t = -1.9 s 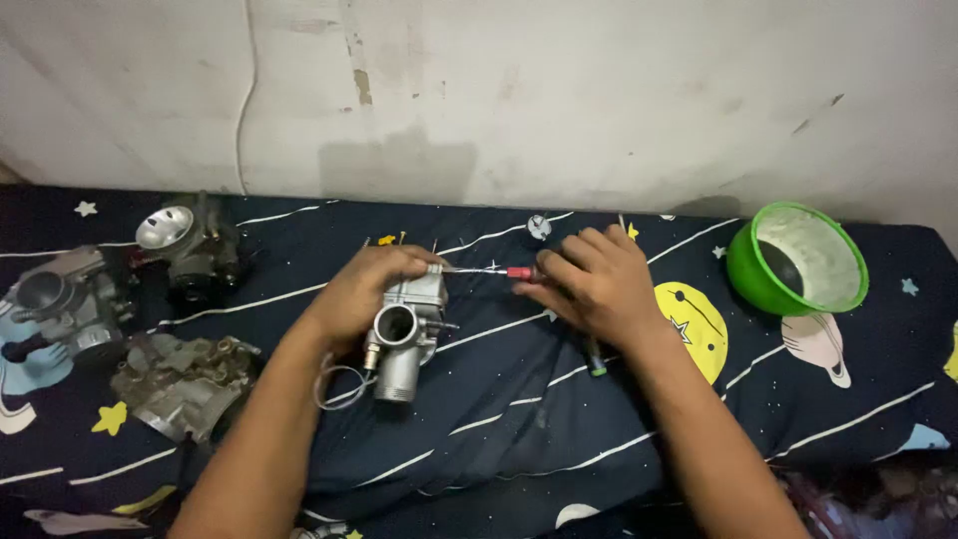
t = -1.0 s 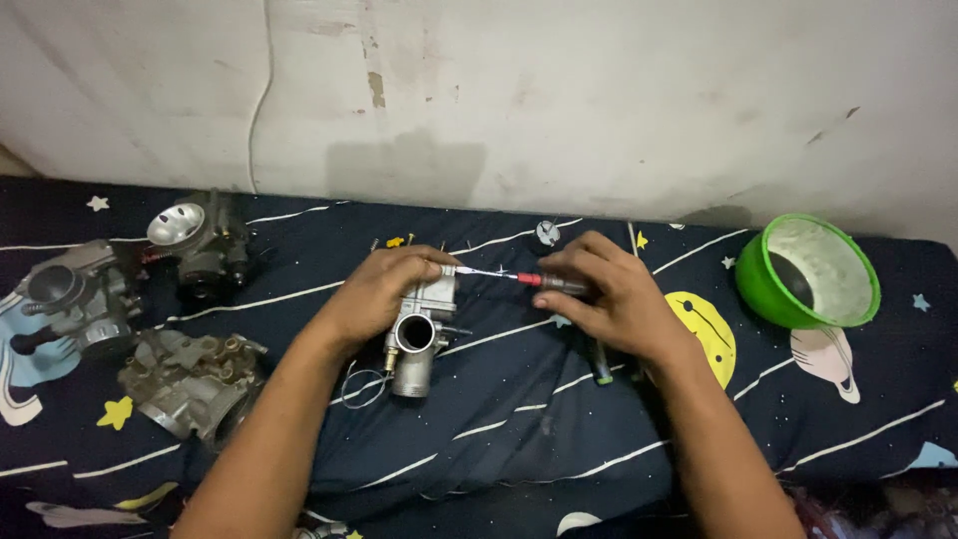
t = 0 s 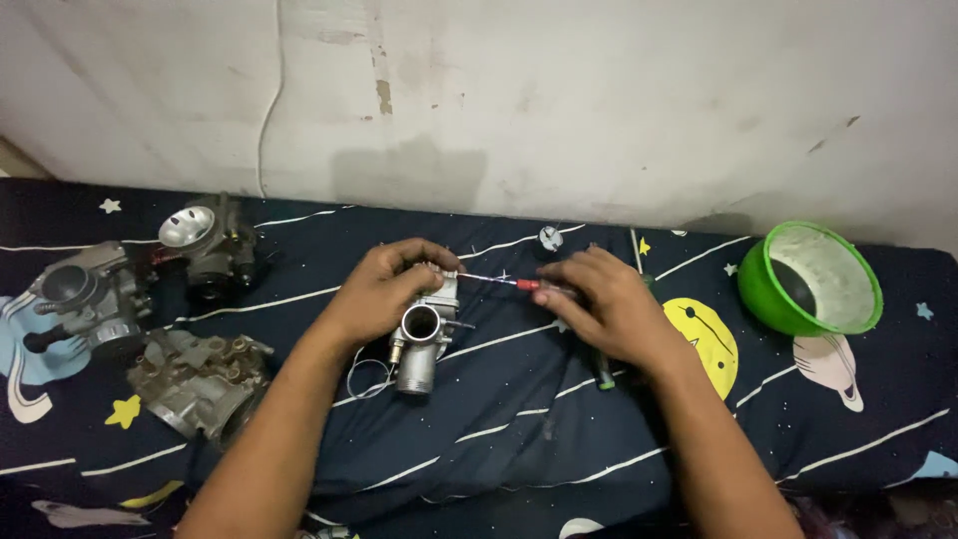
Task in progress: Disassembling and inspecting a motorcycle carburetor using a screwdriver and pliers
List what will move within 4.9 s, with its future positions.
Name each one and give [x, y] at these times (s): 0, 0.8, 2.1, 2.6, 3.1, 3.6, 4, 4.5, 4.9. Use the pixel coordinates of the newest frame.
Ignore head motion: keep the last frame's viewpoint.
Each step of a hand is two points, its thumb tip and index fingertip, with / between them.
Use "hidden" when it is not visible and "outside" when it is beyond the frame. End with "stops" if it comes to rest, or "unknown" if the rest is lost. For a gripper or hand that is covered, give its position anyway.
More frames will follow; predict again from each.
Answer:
left hand: [441, 284]/[459, 269] [438, 284]/[456, 260] [468, 374]/[464, 273] [472, 367]/[452, 266] [468, 363]/[448, 270] [467, 364]/[449, 271] [467, 365]/[449, 271] [471, 369]/[450, 270] [454, 312]/[445, 264]

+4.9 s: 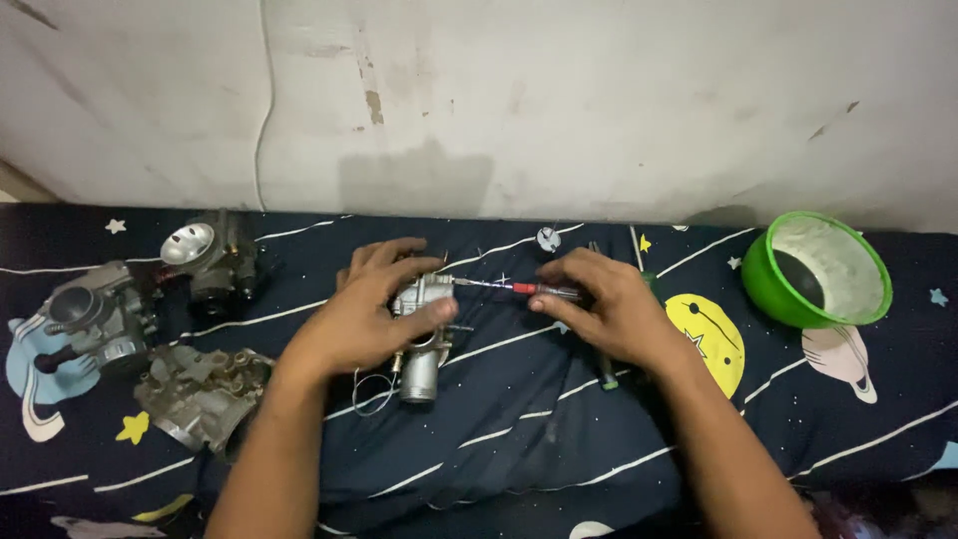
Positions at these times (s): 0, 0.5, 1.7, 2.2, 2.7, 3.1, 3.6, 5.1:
small red-handled screwdriver: [525, 287] [527, 288] [532, 280] [533, 280] [538, 283] [539, 282] [538, 282] [620, 275]
left hand: [451, 316]/[441, 268] [465, 333]/[438, 266] [487, 349]/[422, 272] [475, 344]/[429, 277] stops
right hand: [534, 302]/[537, 280] [534, 303]/[540, 281] [541, 303]/[548, 274] [540, 299]/[546, 267] [543, 303]/[548, 277] [542, 300]/[548, 271] [544, 299]/[539, 271] [607, 291]/[639, 292]

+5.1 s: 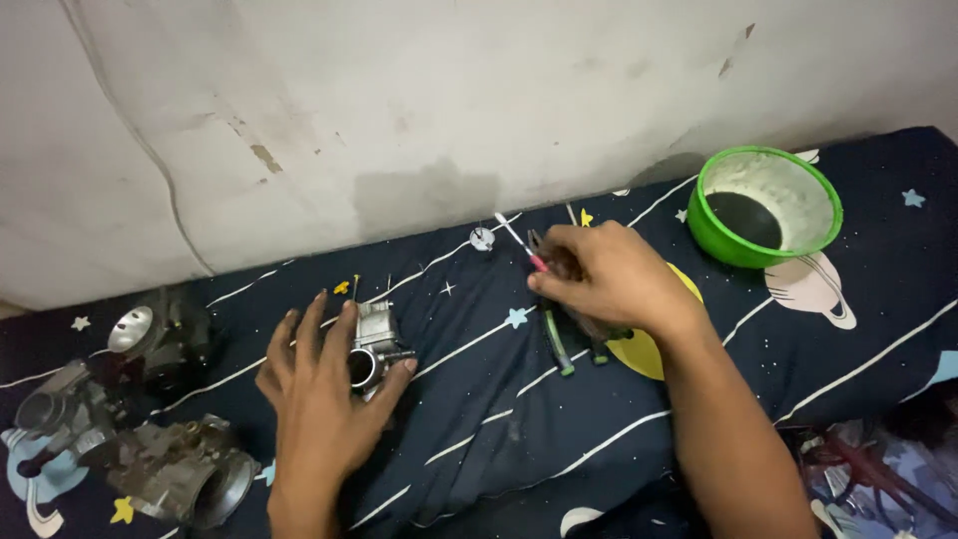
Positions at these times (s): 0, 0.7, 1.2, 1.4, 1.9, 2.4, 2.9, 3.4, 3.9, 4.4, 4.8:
small red-handled screwdriver: [539, 264] [574, 259] [532, 306] [532, 308] [540, 356] [525, 304] stops
small metal carburetor screw: hidden hidden hidden hidden hidden hidden hidden [381, 303] [383, 305] [396, 300] [413, 278]
left hand: [410, 366]/[355, 309] [410, 367]/[354, 308] [413, 366]/[358, 309] [457, 374]/[419, 311] [532, 377]/[519, 350] [482, 386]/[473, 357] [361, 312]/[354, 291] [362, 306]/[365, 304] stops
right hand: [533, 282]/[566, 275] [557, 274]/[589, 263] [513, 318]/[545, 292] [512, 319]/[535, 286] [507, 319]/[526, 294] [427, 323]/[430, 317] [385, 302]/[391, 308] [386, 303]/[389, 306] [389, 307]/[390, 299] [403, 297]/[403, 292] [420, 277]/[423, 273]

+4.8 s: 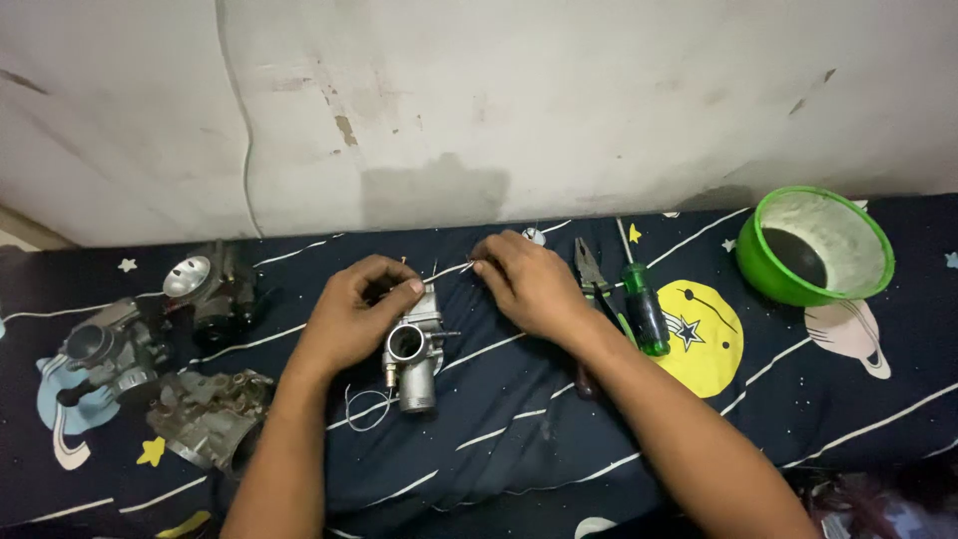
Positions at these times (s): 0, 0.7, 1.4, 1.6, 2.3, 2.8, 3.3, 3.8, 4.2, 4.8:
shiny silver carburetor with wire loop: [415, 344] [412, 343] [413, 342] [413, 343] [413, 343] [413, 343] [418, 345] [423, 352] [435, 361] [461, 372]
small metal carburetor screw: [470, 265] [447, 265] stops
left hand: [423, 286]/[419, 282] [408, 266]/[406, 264] [410, 263]/[409, 267] [408, 263]/[405, 265] [407, 261]/[404, 265] [407, 265]/[405, 268] [417, 275]/[417, 299] [437, 329]/[437, 297] [439, 335]/[437, 301] [444, 391]/[439, 348]
right hand: [477, 265]/[478, 262] [452, 266]/[446, 254] [473, 261]/[466, 250] [476, 264]/[471, 252] [439, 268]/[428, 259] [440, 261]/[435, 253] [439, 319]/[445, 321] [446, 345]/[443, 306] [454, 375]/[457, 323] [502, 384]/[493, 329]

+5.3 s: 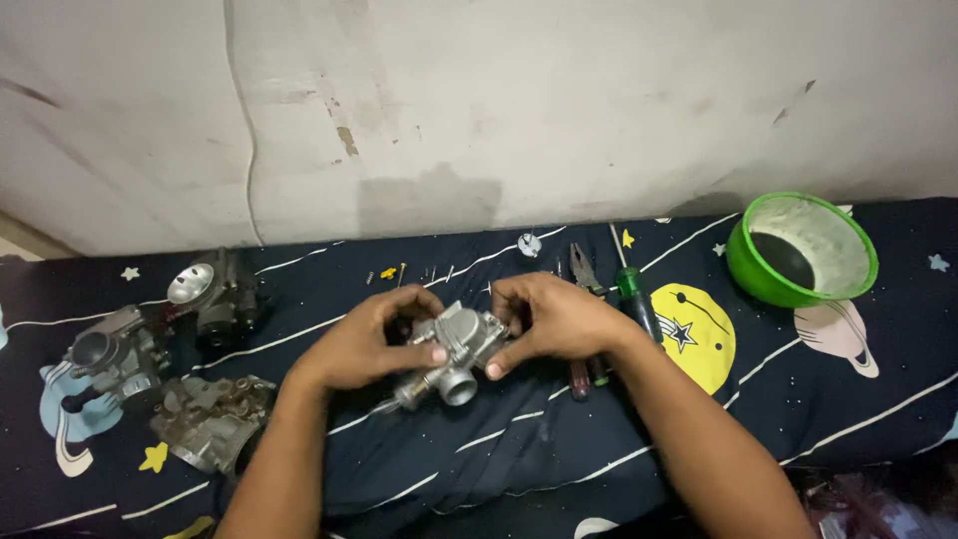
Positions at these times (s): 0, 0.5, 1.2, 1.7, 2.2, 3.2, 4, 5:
shiny silver carburetor with wire loop: [452, 355] [445, 329] [456, 330] [464, 328] [452, 326] [452, 326] [490, 321] [459, 326]
large green-handled screwdriver: [632, 292] [632, 292] [632, 292] [632, 292] [631, 306] [629, 280] [601, 292] [558, 331]
left hand: [445, 363]/[443, 323] [442, 342]/[439, 286] [415, 297]/[444, 294] [447, 328]/[443, 294] [566, 356]/[564, 320] [610, 338]/[602, 293] [525, 352]/[489, 303] [466, 371]/[457, 302]
right hand: [493, 378]/[503, 331] [474, 373]/[503, 326] [491, 373]/[522, 340] [524, 346]/[535, 326] [609, 285]/[631, 269] [612, 269]/[619, 259] [591, 297]/[591, 282] [560, 337]/[564, 330]

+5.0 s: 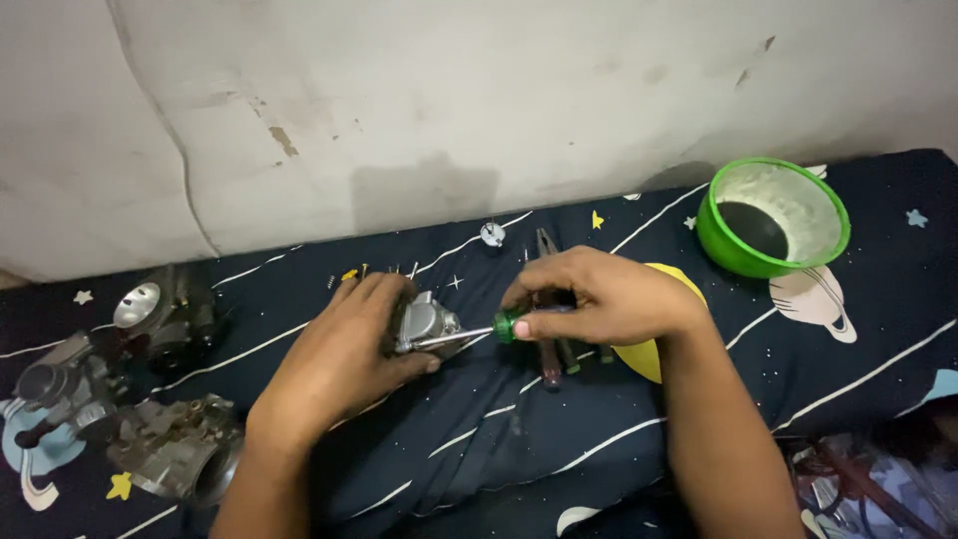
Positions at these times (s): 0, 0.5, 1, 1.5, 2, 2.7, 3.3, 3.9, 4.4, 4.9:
large green-handled screwdriver: [516, 325] [506, 327] [492, 329] [484, 333] [479, 337] [477, 338] [478, 327] [487, 311] stops
left hand: [428, 373]/[414, 302] [421, 372]/[413, 298] [431, 367]/[412, 296] [433, 369]/[411, 296] [445, 370]/[415, 297] [456, 359]/[419, 299] [454, 348]/[413, 294] [441, 340]/[407, 276] [447, 339]/[414, 277] [442, 351]/[408, 278]
right hand: [513, 333]/[520, 324] [512, 332]/[515, 328] [503, 333]/[507, 330] [514, 335]/[497, 308] [503, 325]/[511, 329] [506, 359]/[501, 313] [510, 357]/[496, 302] [519, 312]/[525, 276] [517, 306]/[526, 285] [537, 296]/[534, 275]

